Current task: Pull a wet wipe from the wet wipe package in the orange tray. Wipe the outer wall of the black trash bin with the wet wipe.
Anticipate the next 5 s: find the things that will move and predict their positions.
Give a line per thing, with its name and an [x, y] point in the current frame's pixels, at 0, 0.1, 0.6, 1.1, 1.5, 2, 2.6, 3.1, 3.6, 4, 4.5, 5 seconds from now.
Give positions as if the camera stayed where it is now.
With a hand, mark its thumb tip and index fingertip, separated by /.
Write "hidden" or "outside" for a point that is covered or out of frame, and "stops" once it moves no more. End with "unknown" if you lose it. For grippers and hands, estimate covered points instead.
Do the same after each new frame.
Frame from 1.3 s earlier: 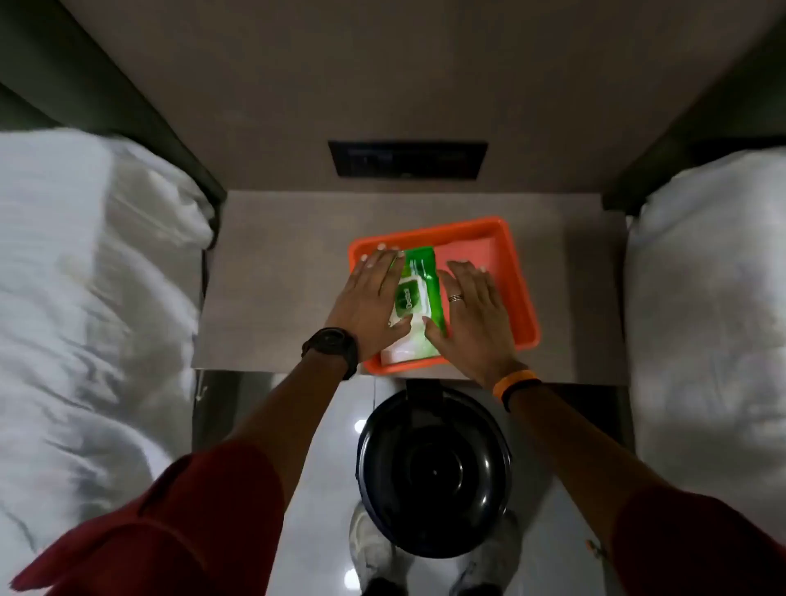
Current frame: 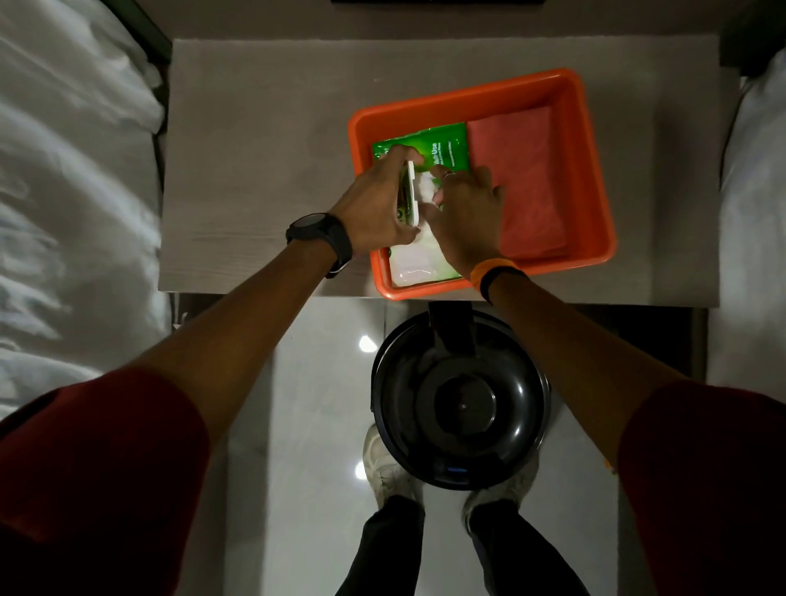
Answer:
white wet wipe: [427, 187] [436, 185] [498, 202] [586, 305] [602, 434] [552, 453] [518, 433] [499, 431] [514, 391] [508, 448] [504, 449] [493, 414]
black pedal trash bin: [461, 398] [461, 398] [461, 398] [461, 398] [462, 402] [453, 452] [464, 440] [470, 442] [480, 446] [480, 440] [473, 451] [452, 468]
green wet wipe package: [421, 204] [424, 203] [429, 206] [411, 229] stops
left hand: [418, 237]/[415, 166] [421, 238]/[417, 162] [430, 228]/[434, 201] [517, 306]/[523, 281] [530, 411]/[532, 360] [488, 482]/[496, 461] [473, 495]/[448, 472] [473, 517]/[476, 481] [502, 519]/[496, 479] [494, 505]/[480, 460] [475, 485]/[461, 454] [471, 462]/[455, 434]
right hand: [427, 200]/[437, 183] [440, 192]/[449, 190] [504, 213]/[513, 198] [576, 316]/[591, 299] [603, 442]/[610, 428] [555, 460]/[552, 441] [491, 468]/[506, 425] [486, 472]/[482, 430] [529, 411]/[524, 381] [508, 474]/[505, 435] [505, 480]/[508, 439] [516, 433]/[505, 404]

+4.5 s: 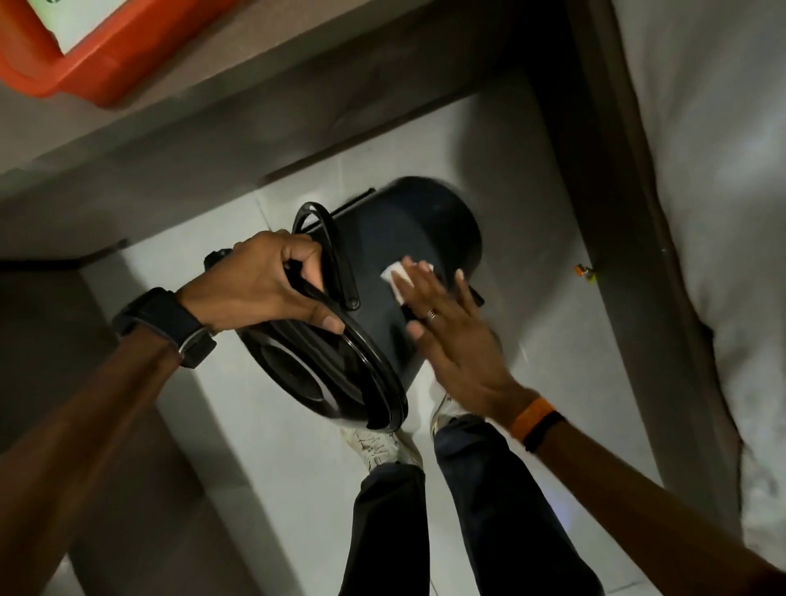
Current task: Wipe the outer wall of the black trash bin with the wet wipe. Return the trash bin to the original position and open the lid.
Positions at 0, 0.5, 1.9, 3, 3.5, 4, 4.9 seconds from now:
white wet wipe: [399, 279] [383, 250] [396, 311] [424, 297] [425, 308] [425, 317] [497, 292]
black pedal trash bin: [356, 299] [345, 333] [347, 301] [357, 292] [354, 273] [352, 256] [352, 302]
left hand: [342, 329]/[315, 301] [336, 305]/[311, 284] [273, 201]/[277, 199] [327, 158]/[313, 196] unknown
right hand: [411, 316]/[403, 266] [417, 258]/[396, 232] [401, 359]/[393, 304] [428, 336]/[433, 292] unknown

